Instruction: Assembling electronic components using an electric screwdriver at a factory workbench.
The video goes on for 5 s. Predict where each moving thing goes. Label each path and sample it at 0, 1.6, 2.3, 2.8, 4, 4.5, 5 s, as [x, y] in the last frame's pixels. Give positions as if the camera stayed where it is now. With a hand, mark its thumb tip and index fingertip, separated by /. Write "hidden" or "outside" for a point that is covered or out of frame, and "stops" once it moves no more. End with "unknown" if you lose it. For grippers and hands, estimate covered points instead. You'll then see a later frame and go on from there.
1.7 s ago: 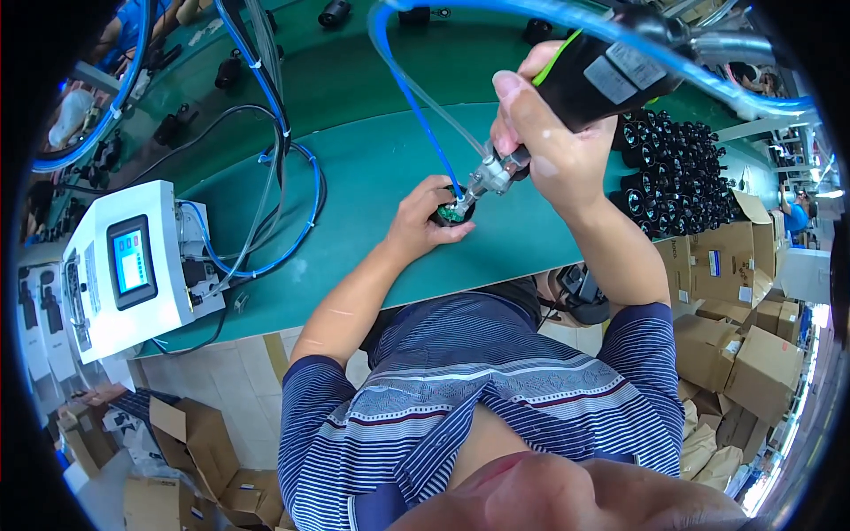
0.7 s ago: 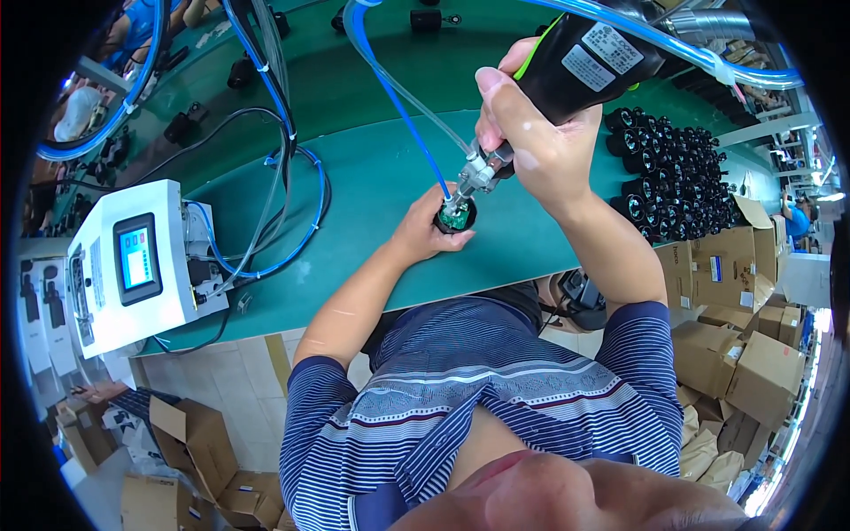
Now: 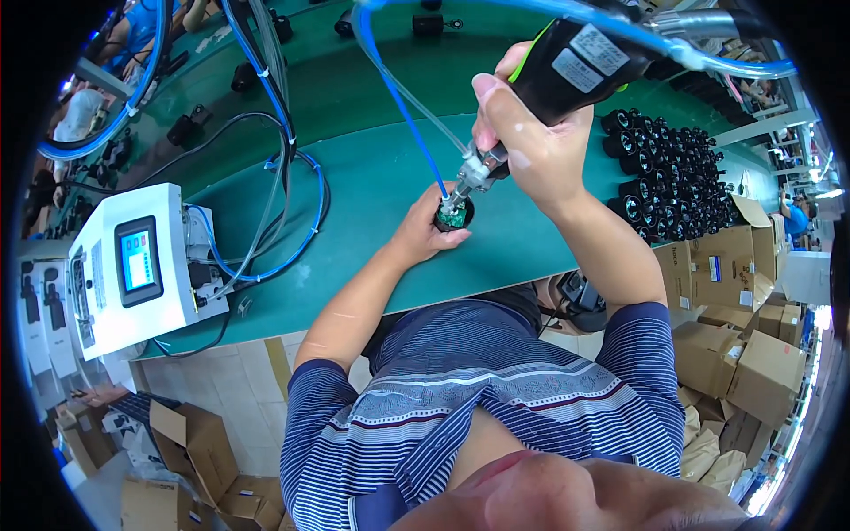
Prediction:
black and green electric screwdriver: [563, 77] hidden [571, 89] hidden [565, 98] [560, 100] [626, 66]
black round housing with green circuit board: [453, 214] [429, 204] [452, 221] [449, 223] [450, 225] [450, 226] [442, 216]
left hand: [464, 235]/[461, 191] [451, 218]/[448, 211] [468, 242]/[467, 206] [466, 244]/[466, 209] [466, 247]/[465, 212] [465, 247]/[465, 212] [461, 237]/[455, 194]

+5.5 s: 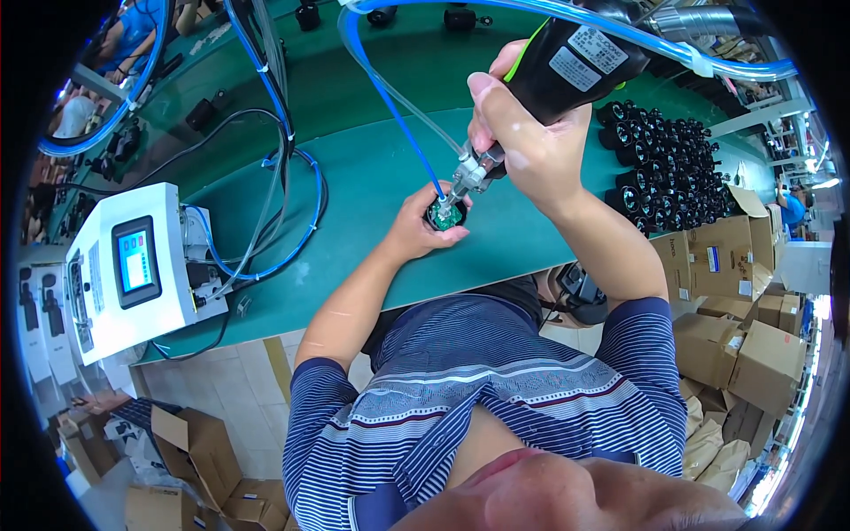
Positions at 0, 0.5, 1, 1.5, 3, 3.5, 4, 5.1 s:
black and green electric screwdriver: [558, 77] [551, 76] [553, 76] [556, 79] [568, 94] [568, 97] [568, 95] [661, 83]
black round housing with green circuit board: [446, 214] [446, 209] [448, 210] [448, 210] [447, 214] [446, 213] [446, 214] [527, 6]
left hand: [464, 233]/[460, 196] [466, 229]/[462, 193] [469, 230]/[467, 196] [469, 229]/[467, 195] [468, 230]/[460, 199] [468, 230]/[460, 200] [467, 227]/[460, 197] [569, 23]/[573, 18]
right hand: [477, 87]/[489, 68] [471, 94]/[486, 80] [477, 90]/[489, 74] [479, 90]/[494, 76] [488, 105]/[500, 82] [490, 106]/[500, 86] [491, 104]/[501, 85] [660, 103]/[663, 75]

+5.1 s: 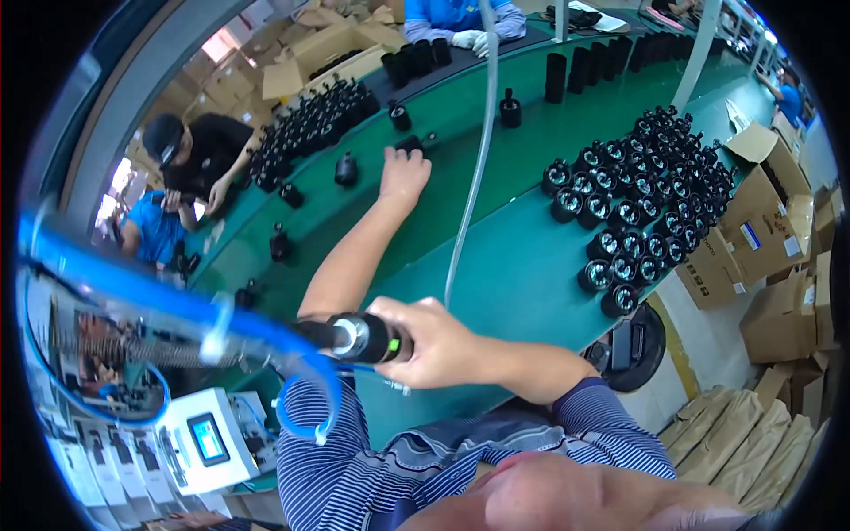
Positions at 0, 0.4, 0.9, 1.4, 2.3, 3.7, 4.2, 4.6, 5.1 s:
black and green electric screwdriver: [372, 340] [420, 267] [469, 273] [373, 375] [272, 452] [260, 442] [271, 448] [255, 448] [245, 458]
black round housing with green circuit board: [409, 146] [421, 150] [432, 155] [432, 155] hidden hidden hidden hidden hidden
black round housing with green circuit board: hidden hidden [443, 155] [402, 386] hidden [354, 434] [360, 433] [357, 433] [352, 436]
left hand: [415, 177]/[417, 167] [462, 155]/[467, 144] [449, 162]/[440, 146] [385, 363]/[377, 346] unknown
right hand: [379, 362]/[369, 330] [436, 272]/[434, 241] [478, 288]/[482, 265] [391, 395]/[387, 372] [263, 442]/[257, 436] [256, 427]/[246, 420] [264, 438]/[257, 433] [252, 431]/[243, 425] [242, 439]/[233, 434]

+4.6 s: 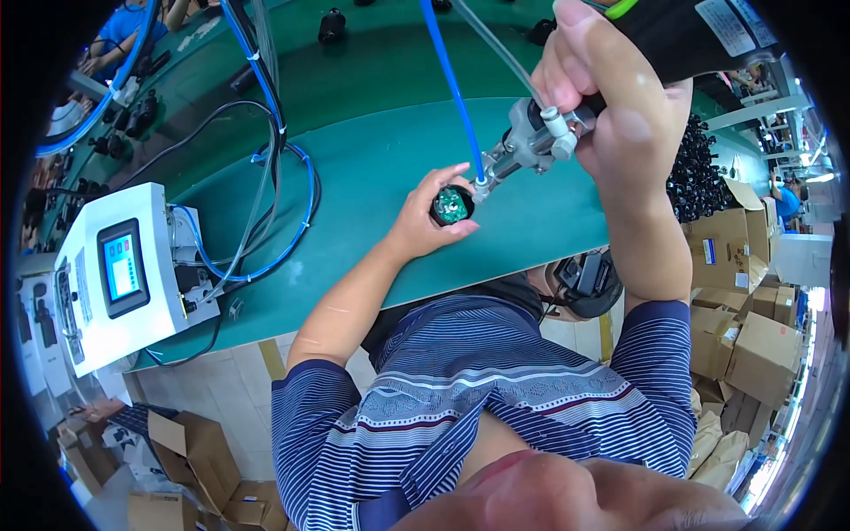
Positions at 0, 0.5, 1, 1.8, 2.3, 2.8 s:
black and green electric screwdriver: [653, 50] [661, 46] [639, 55] [607, 71] [545, 58] [566, 66]
left hand: [470, 228]/[464, 173] [469, 234]/[466, 178] [470, 230]/[465, 188] [471, 226]/[471, 188] [454, 225]/[456, 188] [465, 227]/[463, 181]
right hand: [538, 34]/[559, 10] [554, 21]/outside unknown

